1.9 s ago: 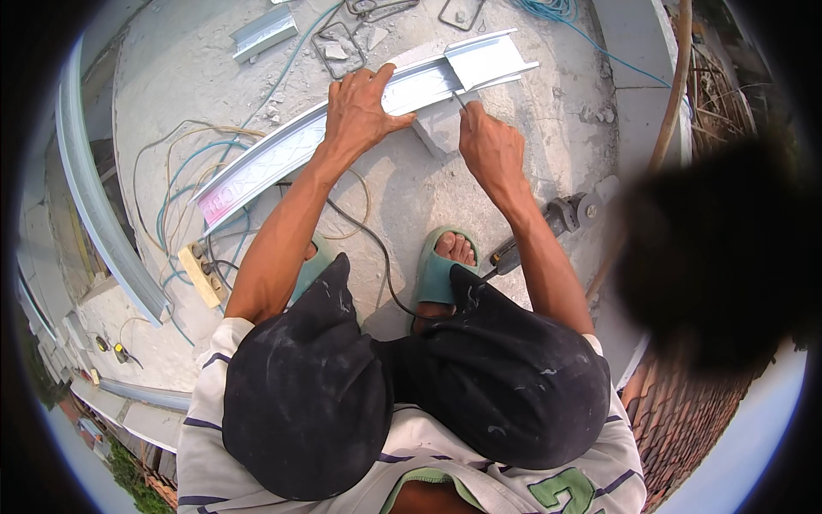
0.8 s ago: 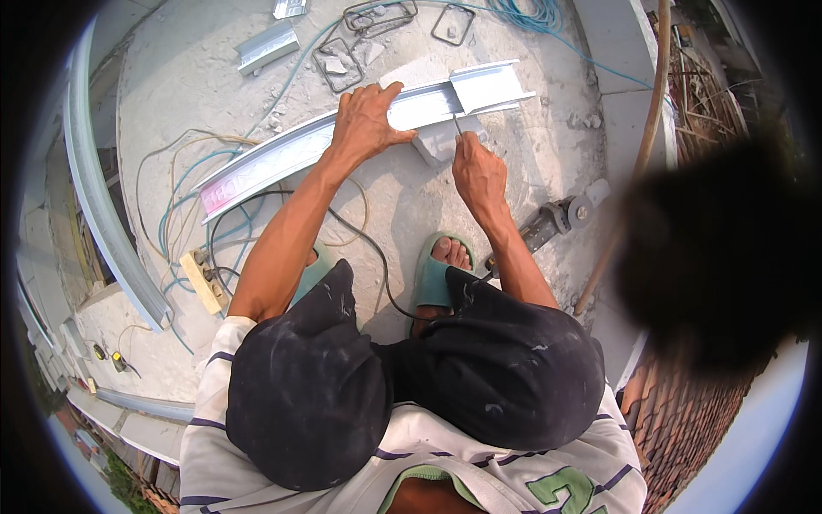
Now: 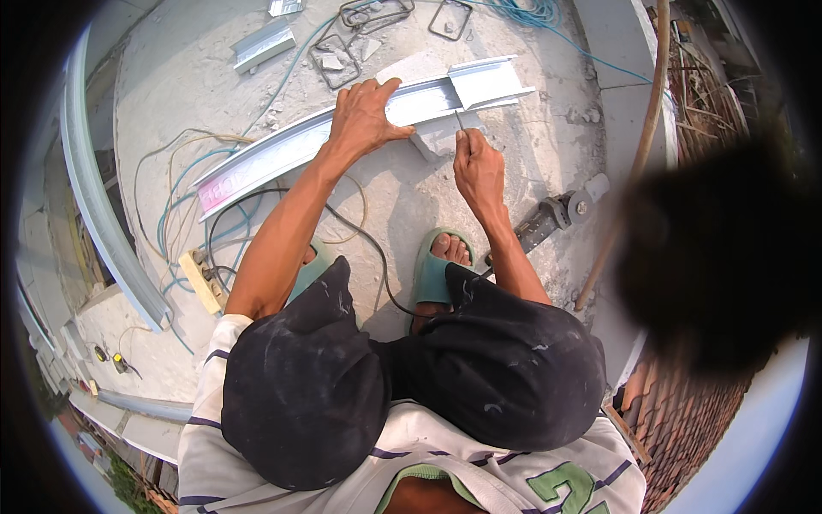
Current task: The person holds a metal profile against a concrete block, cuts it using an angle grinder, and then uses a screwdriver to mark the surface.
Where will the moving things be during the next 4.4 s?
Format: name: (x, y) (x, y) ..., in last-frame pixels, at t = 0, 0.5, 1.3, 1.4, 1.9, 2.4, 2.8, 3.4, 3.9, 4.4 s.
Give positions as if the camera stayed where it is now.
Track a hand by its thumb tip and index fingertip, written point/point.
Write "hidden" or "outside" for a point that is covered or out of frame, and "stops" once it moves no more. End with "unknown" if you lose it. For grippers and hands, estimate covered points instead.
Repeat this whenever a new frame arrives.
long silver metal channel with pink label: (355, 122) (354, 124) (355, 128) (355, 129) (357, 135) (352, 140) (362, 130) (369, 107) (371, 105) (376, 113)
short silver metal channel offcut: (485, 82) (485, 82) (478, 81) (477, 82) (454, 24) (238, 42) (221, 59) stops
thin dark metal marking rod: (461, 125) (460, 142) (485, 87) (486, 90) (468, 28) (221, 1) (462, 173) (429, 208) stops
black corded angle grinder: (543, 221) (543, 221) (543, 221) (543, 221) (543, 221) (543, 221) (543, 221) (543, 221) (545, 219) (554, 172)
left hand: (409, 131)/(397, 83) (408, 133)/(395, 86) (406, 136)/(394, 87) (405, 136)/(393, 88) (405, 137)/(392, 90) (406, 138)/(392, 88) (405, 138)/(393, 87) (426, 117)/(413, 69) (433, 112)/(421, 59) (503, 254)/(492, 215)
right hand: (460, 134)/(463, 145) (460, 149)/(466, 158) (496, 98)/(517, 86) (497, 98)/(512, 85) (481, 47)/(494, 25) (248, 11)/outside (451, 192)/(488, 200) (530, 238)/(545, 244) (523, 226)/(525, 228) (535, 189)/(522, 190)

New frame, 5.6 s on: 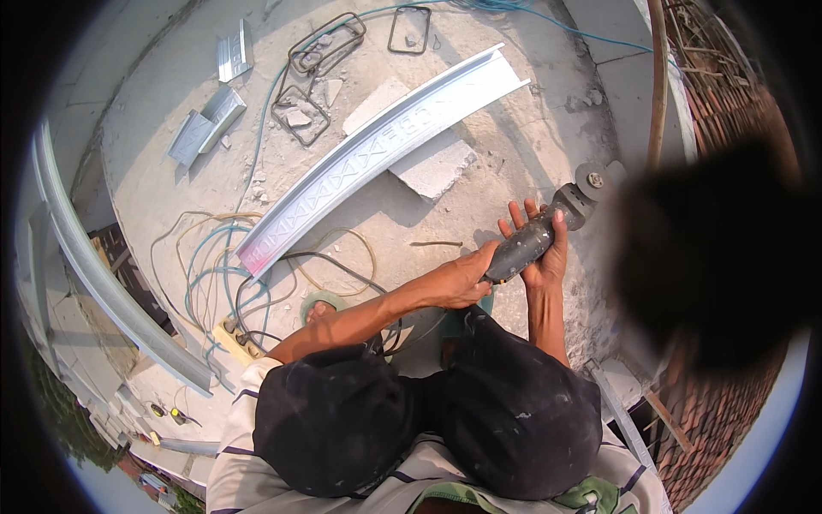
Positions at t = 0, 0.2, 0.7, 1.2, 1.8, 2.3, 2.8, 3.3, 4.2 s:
black corded angle grinder: (546, 226) (546, 228) (548, 233) (568, 213) (536, 178) (533, 170) stops
left hand: (487, 280)/(505, 245) (490, 280)/(502, 251) (494, 285)/(499, 257) (338, 215)/(300, 154) (341, 201)/(323, 148) (337, 204)/(322, 147) (337, 205)/(323, 147) (338, 204)/(324, 149) (340, 203)/(327, 153)
right hand: (557, 208)/(540, 207) (555, 203)/(541, 207) (550, 208)/(544, 210) (551, 199)/(552, 196) (521, 188)/(529, 170) (518, 182)/(526, 166) stops

